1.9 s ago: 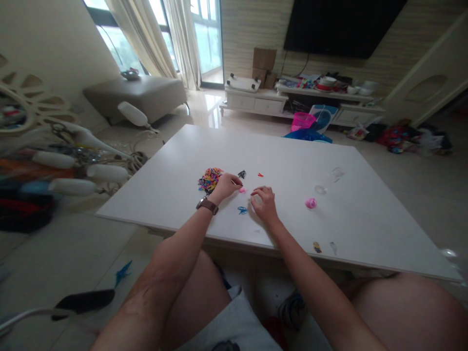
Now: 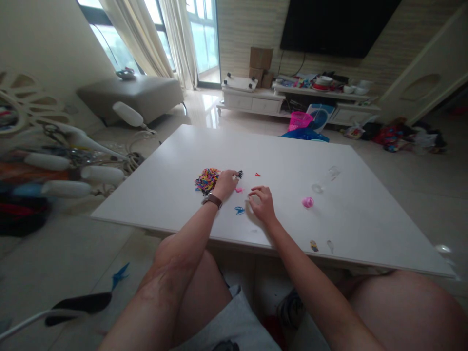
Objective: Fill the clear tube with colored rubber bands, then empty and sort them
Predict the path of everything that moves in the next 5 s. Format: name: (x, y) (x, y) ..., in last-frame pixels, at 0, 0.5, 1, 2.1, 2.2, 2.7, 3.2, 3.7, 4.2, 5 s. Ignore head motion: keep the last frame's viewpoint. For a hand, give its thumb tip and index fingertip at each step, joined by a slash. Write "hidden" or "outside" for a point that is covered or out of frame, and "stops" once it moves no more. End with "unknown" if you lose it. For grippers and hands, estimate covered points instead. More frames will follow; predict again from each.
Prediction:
yellow rubber band: hidden hidden hidden hidden hidden hidden hidden (235, 189) (243, 193) (259, 191)
left hand: (236, 179)/(239, 175) (210, 176)/(213, 174) unknown
right hand: (250, 197)/(248, 198) (251, 196)/(249, 198) (251, 196)/(249, 199) (251, 196)/(250, 199) (251, 196)/(249, 199) (251, 197)/(249, 199) (251, 197)/(249, 199) (247, 199)/(244, 197) (249, 198)/(245, 196) (262, 194)/(261, 192)

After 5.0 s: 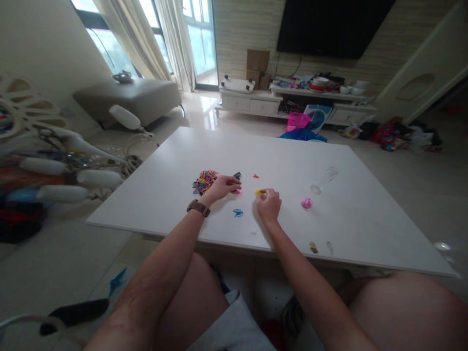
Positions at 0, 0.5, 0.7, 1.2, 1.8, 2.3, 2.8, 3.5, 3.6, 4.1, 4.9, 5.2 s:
red rubber band: hidden hidden hidden hidden (245, 195) (245, 196) (247, 196) (251, 194) (252, 193) (261, 176) (256, 178) hidden
left hand: (244, 188)/(241, 186) (244, 190)/(243, 186) (247, 194)/(247, 188) (247, 194)/(246, 189) (246, 194)/(245, 188) (245, 194)/(243, 190) (245, 191)/(244, 191) (238, 183)/(242, 179) (237, 181)/(241, 178) (209, 169)/(213, 167) (209, 188)/(211, 186) (209, 187)/(211, 187)
right hand: (261, 195)/(259, 194) (259, 194)/(258, 193) (253, 194)/(251, 194) (261, 192)/(259, 192) (251, 196)/(249, 196) (246, 199)/(243, 199) (250, 198)/(246, 200) (256, 196)/(250, 197) (256, 196)/(251, 196) (263, 179)/(262, 174) (257, 185)/(255, 181) (257, 193)/(254, 190)

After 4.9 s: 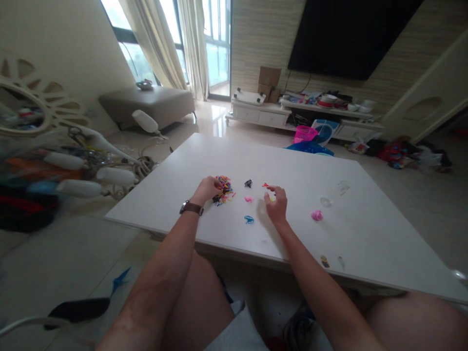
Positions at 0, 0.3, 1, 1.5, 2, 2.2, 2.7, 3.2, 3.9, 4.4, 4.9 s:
pink rubber band: hidden hidden hidden hidden hidden (219, 183) (243, 192) (243, 199) (246, 199) hidden hidden
yellow rubber band: hidden hidden hidden hidden hidden hidden hidden hidden hidden (253, 201) (273, 201)
left hand: (220, 193)/(221, 191) (220, 192)/(221, 192) (219, 190)/(219, 190) (219, 186)/(219, 184) (222, 184)/(220, 184) (224, 184)/(222, 185) (243, 193)/(244, 194) (240, 197)/(242, 195) (244, 200)/(246, 199) (257, 201)/(252, 199) (245, 186)/(241, 186)
right hand: (267, 193)/(266, 189) (267, 201)/(264, 198) (266, 202)/(263, 201) (265, 203)/(262, 202) (265, 203)/(262, 202) (265, 203)/(262, 202) (265, 203)/(262, 202) (265, 203)/(262, 202) (264, 203)/(261, 202) (255, 204)/(254, 203) (274, 199)/(273, 198)

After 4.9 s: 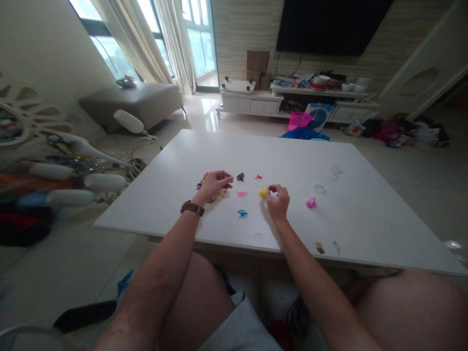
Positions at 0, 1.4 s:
left hand: (236, 180)/(232, 180) (211, 187)/(214, 185)

